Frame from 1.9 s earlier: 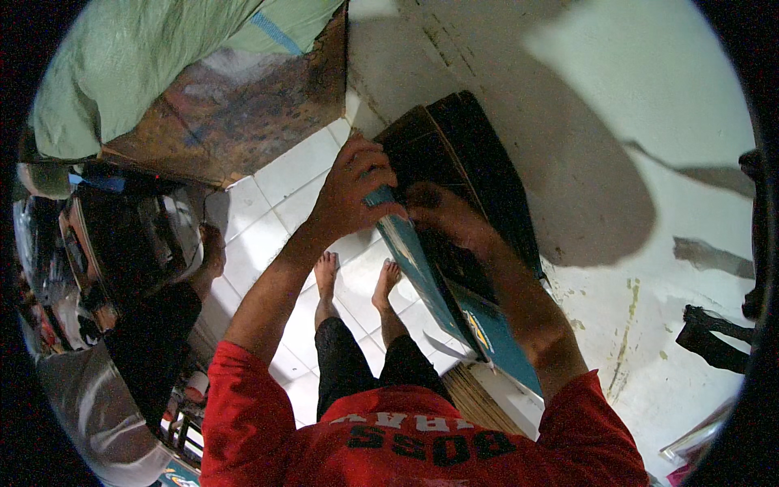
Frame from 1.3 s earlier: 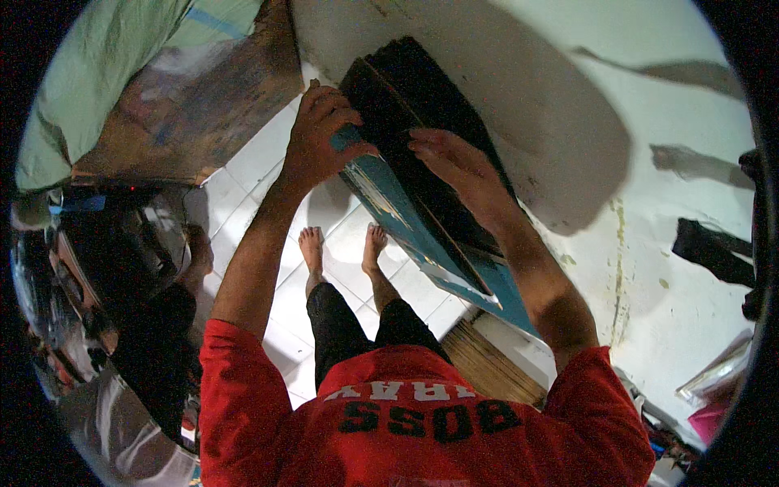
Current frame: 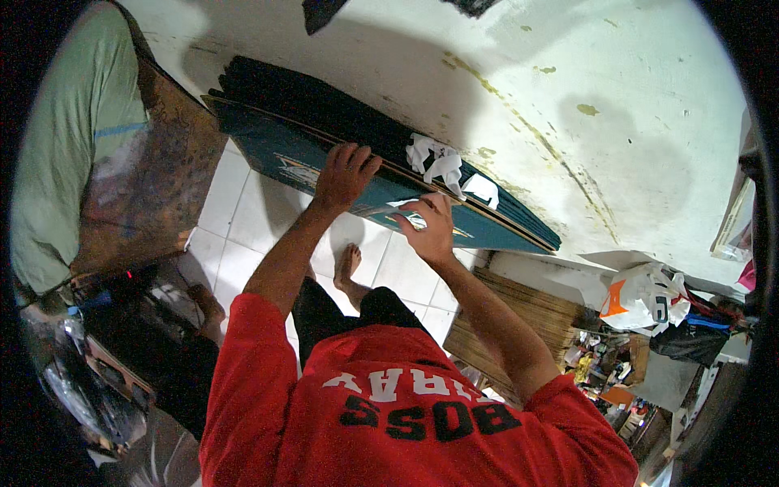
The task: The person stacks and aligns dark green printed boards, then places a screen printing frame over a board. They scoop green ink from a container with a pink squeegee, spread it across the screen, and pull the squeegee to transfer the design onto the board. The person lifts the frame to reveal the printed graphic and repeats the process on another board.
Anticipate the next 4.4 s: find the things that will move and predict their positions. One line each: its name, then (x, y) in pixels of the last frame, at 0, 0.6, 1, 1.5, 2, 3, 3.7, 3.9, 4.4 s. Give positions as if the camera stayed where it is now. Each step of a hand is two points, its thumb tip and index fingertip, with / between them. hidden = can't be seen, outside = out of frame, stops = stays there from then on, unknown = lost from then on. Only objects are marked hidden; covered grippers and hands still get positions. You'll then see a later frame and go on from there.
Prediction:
green printed board with white strap: (371, 195) (363, 200) (367, 200) (371, 199) (373, 205) (393, 213) (411, 210) (415, 207) (404, 212)
left hand: (366, 174)/(378, 157) (374, 180)/(372, 169) (381, 198)/(372, 173) (382, 190)/(369, 178) (372, 204)/(372, 192) (364, 188)/(360, 183) (358, 169)/(354, 161) (363, 168)/(357, 161) (322, 198)/(327, 170)
right hand: (397, 218)/(407, 211) (387, 192)/(403, 181) (391, 191)/(405, 182) (397, 184)/(403, 182) (385, 192)/(392, 189) (411, 227)/(412, 224) (515, 237)/(510, 240) (509, 229)/(515, 223) (482, 250)/(487, 238)

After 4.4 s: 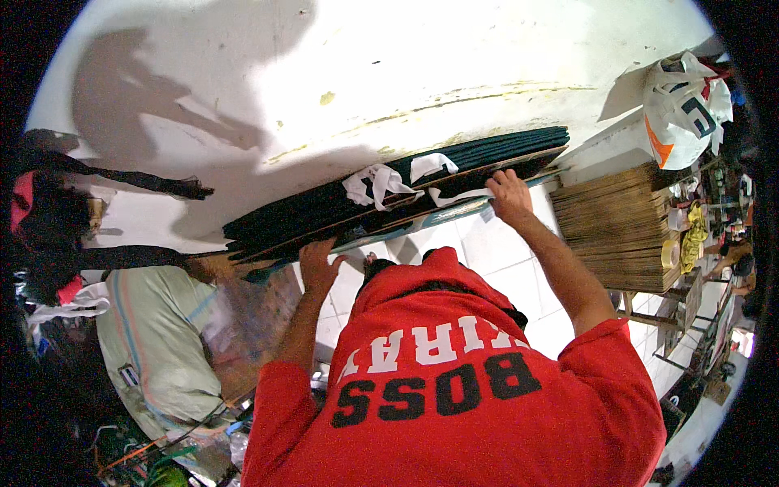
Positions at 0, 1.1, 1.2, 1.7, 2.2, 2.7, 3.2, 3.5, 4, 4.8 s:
green printed board with white strap: (402, 224) (423, 260) (421, 262) (414, 260) (432, 263) (448, 260) (447, 255) (439, 258) stops
left hand: (344, 258)/(331, 239) (430, 278)/(425, 258) (416, 276)/(405, 252) (394, 271)/(388, 266) (388, 271)/(386, 266) (394, 268)/(382, 254) (401, 261)/(383, 252) (408, 265)/(385, 251) (411, 271)/(386, 252) (411, 273)/(389, 256)
right hand: (494, 198)/(489, 187) (436, 247)/(438, 240) (438, 240)/(443, 234) (469, 246)/(446, 227) (491, 257)/(487, 231) (493, 258)/(493, 232) (492, 264)/(496, 243) (476, 267)/(481, 257) (472, 264)/(482, 263) (473, 269)/(478, 238)

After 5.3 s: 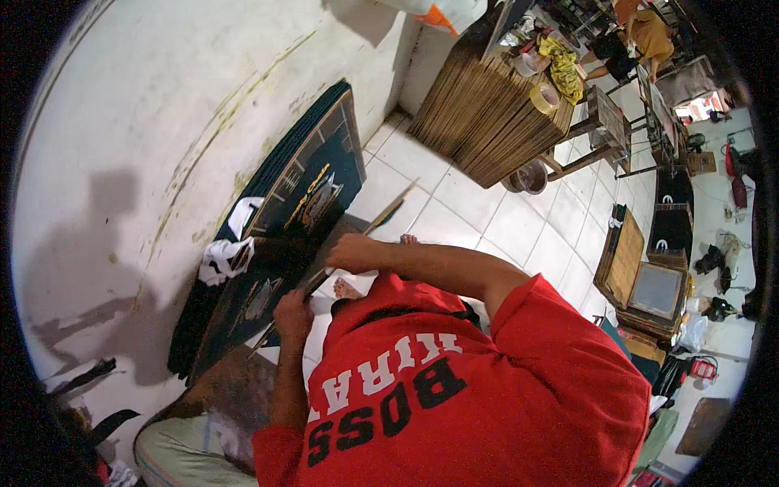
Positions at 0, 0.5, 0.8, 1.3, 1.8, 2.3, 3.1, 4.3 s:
green printed board with white strap: (335, 258) (429, 194) (468, 159) (479, 147) (494, 118) stops
green printed board with white strap: (286, 237) (286, 237) (286, 237) (286, 237) (286, 240) (287, 244) (298, 253) (292, 287)
left hand: (305, 300)/(303, 293) (468, 191)/(458, 157) (689, 223)/(693, 174) (380, 232)/(360, 230) (265, 239)/(253, 242) (345, 299)/(321, 301) (268, 278)/(266, 300) (330, 297)/(324, 292)
right hand: (342, 267)/(339, 263) (463, 181)/(456, 175) (507, 154)/(502, 147) (526, 129)/(528, 119) (397, 144)/(386, 122) (328, 160)/(296, 153) (330, 161)/(316, 157) (317, 250)/(312, 233)

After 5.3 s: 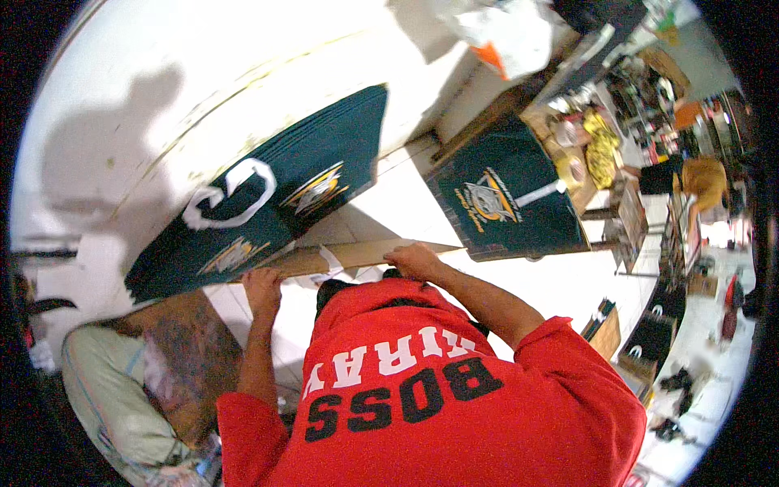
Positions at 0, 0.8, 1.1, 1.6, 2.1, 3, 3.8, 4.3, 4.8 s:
green printed board with white strap: (347, 258) (519, 210) (519, 204) (505, 199) stops
green printed board with white strap: (278, 201) (278, 201) (278, 201) (278, 201) (278, 201) (277, 219) (292, 239) (289, 242) (269, 247)
left hand: (282, 280)/(279, 270) (348, 252)/(337, 235) (338, 279)/(324, 269) (346, 294)/(332, 288) (265, 248)/(254, 251) (216, 233)/(219, 238) (267, 279)/(266, 285) (343, 242)/(339, 244) (256, 252)/(259, 241)
right hand: (397, 267)/(388, 259) (536, 234)/(537, 229) (543, 222)/(547, 214) (553, 217)/(561, 208) (436, 190)/(437, 181) (358, 144)/(337, 127) (357, 155)/(360, 147) (307, 196)/(313, 185) (331, 209)/(316, 199)

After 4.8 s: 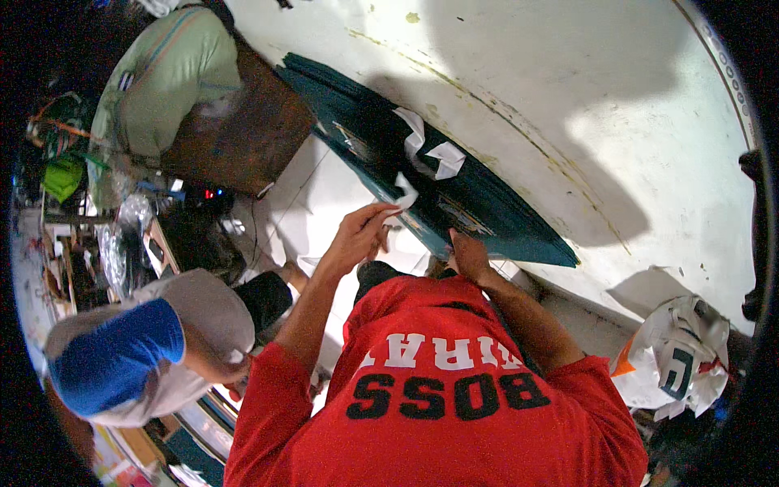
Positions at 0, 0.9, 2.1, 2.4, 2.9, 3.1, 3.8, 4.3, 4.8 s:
green printed board with white strap: (389, 201) (416, 274) (498, 381) (520, 355) stops
thick stack of green printed boards: (432, 170) (432, 170) (432, 170) (432, 170) (427, 180) (427, 180) (422, 195) (413, 208) (432, 229)
left hand: (385, 215)/(396, 210) (401, 263)/(412, 265) (393, 192)/(385, 170) (413, 138)/(401, 138) (382, 121)/(342, 131) (399, 120)/(347, 130) (384, 134)/(334, 146) (356, 202)/(347, 207) (440, 261)/(408, 254)
right hand: (446, 251)/(451, 232) (436, 359)/(445, 349) (495, 444)/(505, 443) (546, 300)/(570, 286) (548, 277)/(566, 260) (537, 288)/(548, 270) (559, 314)/(567, 306) (529, 270)/(539, 250) (516, 249)/(518, 224)

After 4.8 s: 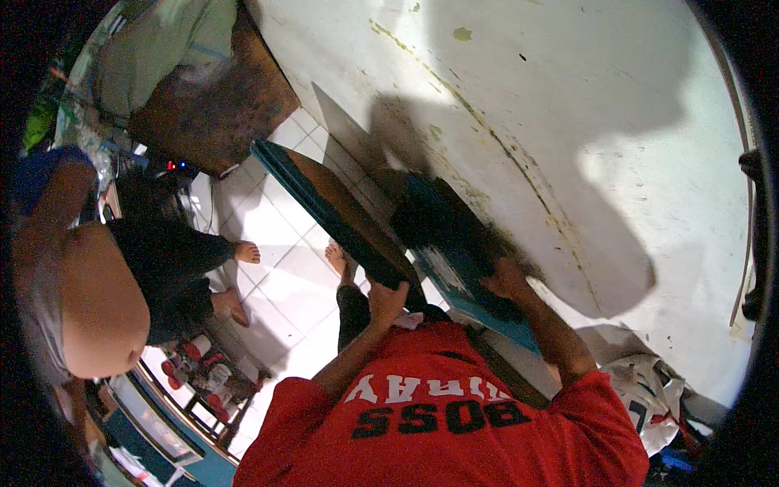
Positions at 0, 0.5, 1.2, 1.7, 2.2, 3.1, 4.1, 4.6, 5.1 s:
green printed board with white strap: hidden hidden hidden hidden hidden hidden (452, 443) (405, 413) (411, 426)
green printed board with white strap: (466, 378) (466, 378) (466, 378) (466, 378) (466, 378) (466, 378) (427, 396) (362, 320) (370, 329)
thick stack of green printed boards: (396, 243) (356, 216) (329, 201) (354, 223) (329, 246) (357, 325) (373, 339) (360, 344) (363, 346)
left hand: (405, 282)/(372, 269) (325, 258)/(327, 253) (304, 228)/(317, 229) (290, 137)/(291, 124) (262, 165)/(263, 162) (429, 276)/(423, 252) (479, 324)/(462, 313) (499, 361)/(479, 353) (476, 343)/(465, 321)
right hand: (482, 282)/(488, 257) (402, 234)/(414, 228) (362, 264)/(390, 224) (444, 269)/(450, 281) (395, 309)/(390, 314) (335, 423)/(333, 417) (411, 469)/(411, 467) (376, 459)/(361, 452) (362, 448)/(353, 432)

